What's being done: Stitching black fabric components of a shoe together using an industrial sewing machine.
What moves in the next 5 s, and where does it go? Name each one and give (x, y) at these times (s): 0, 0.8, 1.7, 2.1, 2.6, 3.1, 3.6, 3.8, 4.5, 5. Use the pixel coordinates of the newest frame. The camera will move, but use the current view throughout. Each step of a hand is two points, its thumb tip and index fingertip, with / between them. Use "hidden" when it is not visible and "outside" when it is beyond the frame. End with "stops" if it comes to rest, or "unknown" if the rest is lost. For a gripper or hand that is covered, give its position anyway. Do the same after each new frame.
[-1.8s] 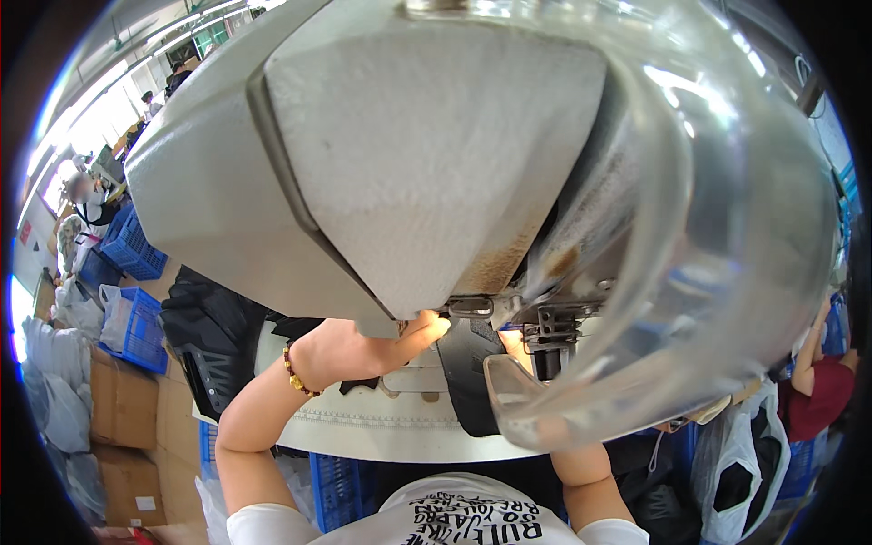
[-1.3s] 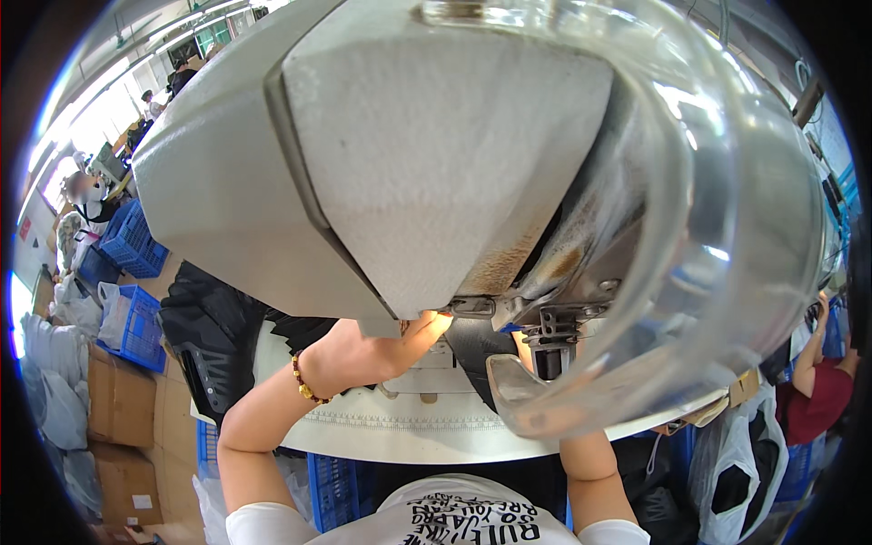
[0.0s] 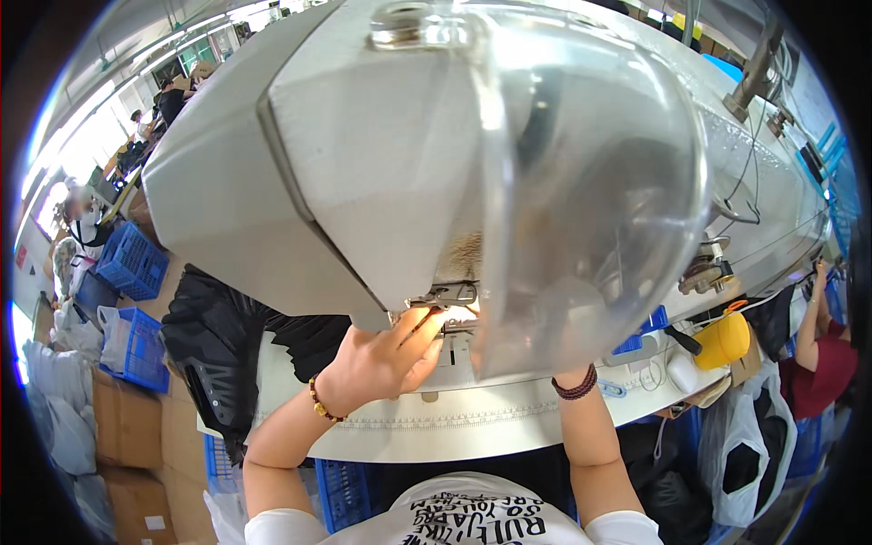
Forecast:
black shoe upper: (461, 322) (597, 368) (353, 451) (230, 418) (211, 382) stops
black shoe upper: hidden hidden hidden hidden hidden hidden (625, 472) (621, 474) (644, 471) (579, 451)
black fabric lining piece: hidden hidden (322, 374) (322, 374) (322, 374) (358, 364) (371, 356) (373, 354) (375, 358) (372, 397)
left hand: (429, 346)/(438, 320) (490, 385)/(559, 359) (256, 479)/(340, 462) (201, 443)/(206, 426) (175, 383)/(160, 383) (362, 360)/(350, 341) (364, 343)/(352, 325) (361, 336)/(346, 311) (361, 351)/(352, 321) (391, 399)/(381, 366)
right hand: (494, 339)/(485, 323) (648, 393)/(651, 383) (440, 426)/(412, 397) (265, 404)/(279, 404) (301, 385)/(289, 358) (538, 426)/(536, 417) (654, 473)/(662, 458) (623, 466)/(626, 447) (668, 467)/(671, 462) (627, 437)/(629, 436)

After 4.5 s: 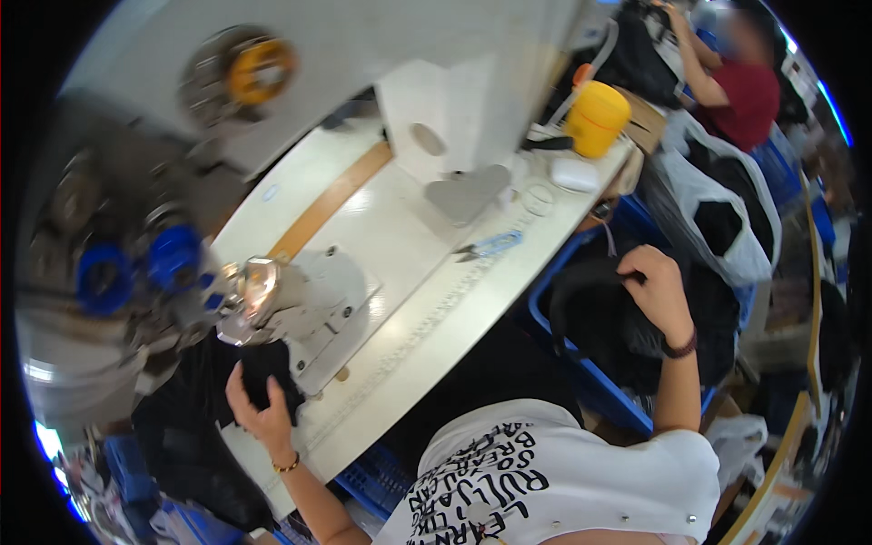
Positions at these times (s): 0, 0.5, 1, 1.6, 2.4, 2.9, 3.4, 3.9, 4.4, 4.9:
black shoe upper: (599, 300) (476, 339) (384, 336) (390, 321) (303, 347) (301, 345) (298, 350) (287, 357) (292, 347) (296, 345)
black fabric lining piece: (266, 381) (292, 412) (311, 420) (276, 413) (293, 393) (295, 391) (290, 393) (267, 400) (275, 393) (286, 395)
left hand: (267, 381)/(239, 365) (317, 400)/(285, 381) (333, 410)/(305, 399) (307, 396)/(269, 378) (282, 366)/(272, 341) (278, 372)/(270, 336) (277, 371)/(272, 334) (273, 372)/(267, 338) (266, 362)/(258, 326) (265, 360)/(259, 325)
right hand: (627, 277)/(626, 272) (525, 288)/(522, 287) (420, 268)/(426, 275) (408, 270)/(392, 257) (353, 325)/(312, 309) (353, 321)/(330, 318) (341, 321)/(316, 315) (311, 307)/(271, 313) (342, 309)/(314, 306) (337, 315)/(307, 297)

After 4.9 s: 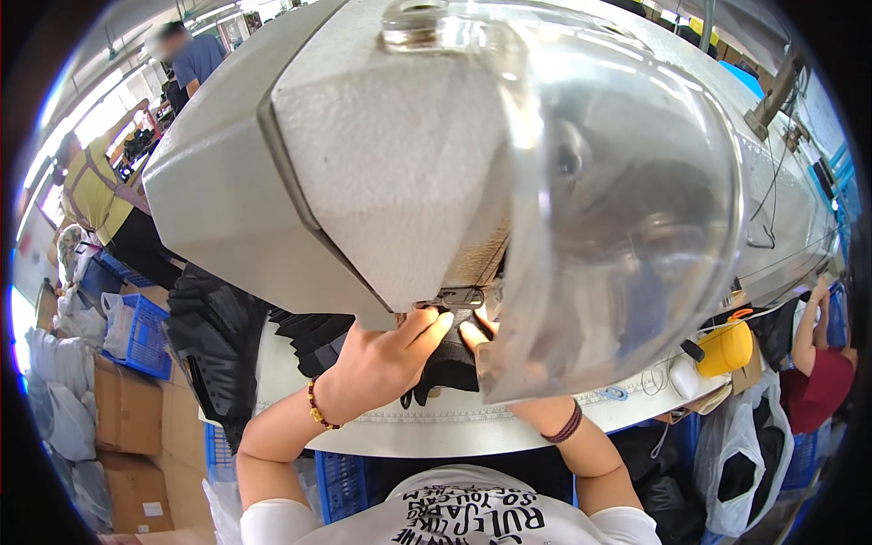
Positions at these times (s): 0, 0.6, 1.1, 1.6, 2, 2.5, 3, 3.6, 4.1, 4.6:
black shoe upper: (451, 360) (443, 362) (456, 354) (465, 350) (459, 362) (457, 356) (450, 338) (445, 346) (429, 337) (441, 326)
black fabric lining piece: (418, 394) (414, 402) (433, 397) (432, 392) (431, 389) (430, 384) (455, 399) (413, 366) hidden hidden
left hand: (413, 348)/(441, 322) (406, 346)/(432, 328) (420, 346)/(441, 324) (448, 348)/(452, 329) (451, 380)/(450, 330) (414, 381)/(436, 338) (429, 380)/(450, 358) (430, 373)/(429, 320) (444, 387)/(457, 371) (447, 383)/(460, 357)
right hand: (485, 357)/(477, 325) (494, 362)/(477, 347) (495, 352)/(485, 335) (501, 344)/(494, 321) (514, 348)/(505, 328) (480, 382)/(478, 367) (479, 384)/(484, 372) (483, 378)/(485, 344) (481, 379)/(488, 368) (487, 372)/(490, 345)

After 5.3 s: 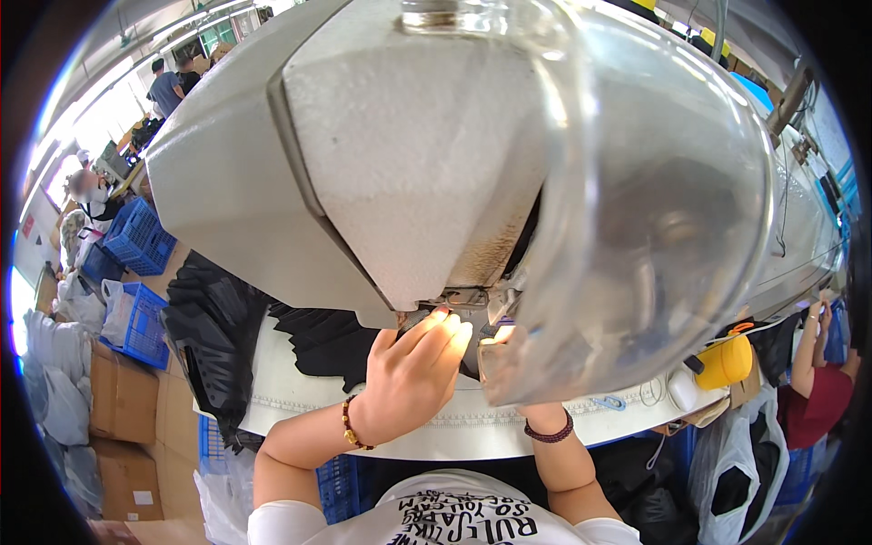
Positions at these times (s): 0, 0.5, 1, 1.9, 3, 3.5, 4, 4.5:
black shoe upper: (470, 343) (467, 348) (463, 343) (471, 335) (484, 330) (482, 314) (470, 320) (470, 324)
left hand: (440, 361)/(462, 335) (437, 364)/(458, 337) (442, 353)/(456, 323) (430, 355)/(455, 326) (434, 348)/(442, 339) (436, 356)/(454, 341) (435, 343)/(438, 334) (434, 340)/(435, 326)
right hand: (490, 357)/(490, 350) (467, 355)/(474, 340) (463, 347)/(473, 347) (529, 331)/(520, 310) (498, 356)/(488, 337) (494, 361)/(492, 341) (477, 369)/(475, 349) (481, 363)/(476, 348)

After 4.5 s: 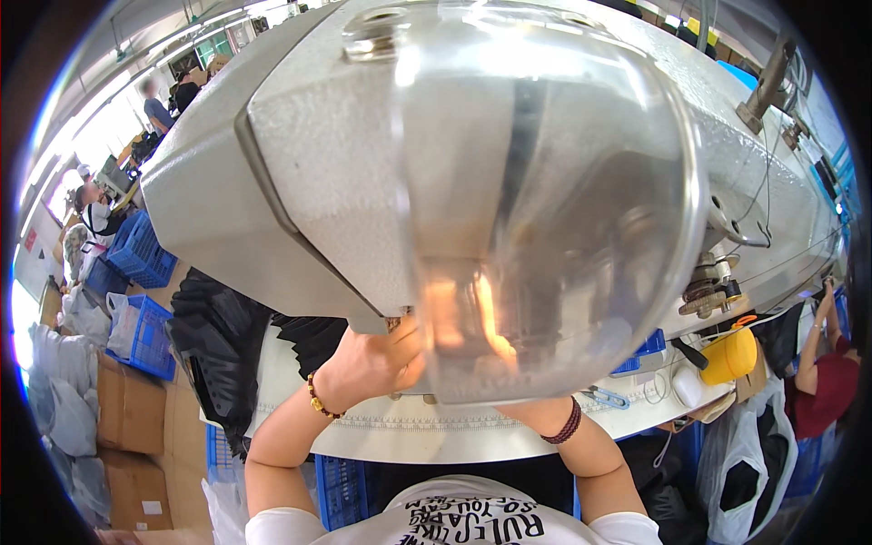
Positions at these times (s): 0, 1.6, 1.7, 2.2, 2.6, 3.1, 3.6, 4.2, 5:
black shoe upper: (466, 327) (502, 323) (509, 317) (506, 306) (502, 302) (499, 308) (401, 316) (463, 337) (455, 329)
left hand: (431, 344)/(432, 330) (425, 350)/(428, 337) (426, 351)/(429, 348) (423, 359)/(431, 356) (423, 360)/(431, 356) (423, 353)/(429, 345) (409, 353)/(405, 327) (450, 396)/(445, 359) (433, 354)/(431, 336)
right hand: (478, 365)/(472, 351) (486, 329)/(481, 299) (487, 325)/(482, 295) (495, 312)/(493, 282) (500, 306)/(502, 277) (509, 302)/(514, 275) (458, 372)/(441, 344) (489, 356)/(489, 350) (497, 364)/(480, 344)

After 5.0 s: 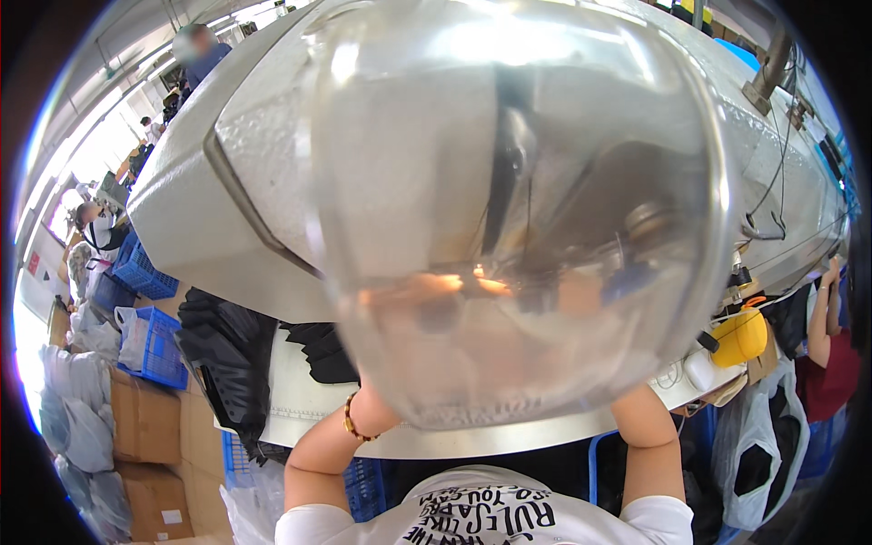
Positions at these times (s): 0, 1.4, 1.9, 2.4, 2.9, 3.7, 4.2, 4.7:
black shoe upper: (463, 324) (447, 358) (434, 349) (434, 352) (480, 326) (487, 331) (470, 337) (464, 336)
black fabric lining piece: hidden (464, 422) (414, 407) (407, 388) hidden hidden hidden hidden
left hand: (442, 351)/(440, 333) (432, 370)/(450, 352) (413, 350)/(448, 326) (407, 347)/(433, 307) (437, 355)/(445, 336) (457, 368)/(460, 344) (450, 364)/(458, 329) (433, 355)/(446, 326)
right hand: (508, 357)/(490, 338) (506, 346)/(488, 328) (495, 354)/(491, 347) (488, 357)/(478, 344) (470, 383)/(467, 374) (501, 347)/(487, 328) (502, 345)/(491, 338) (496, 356)/(498, 350)

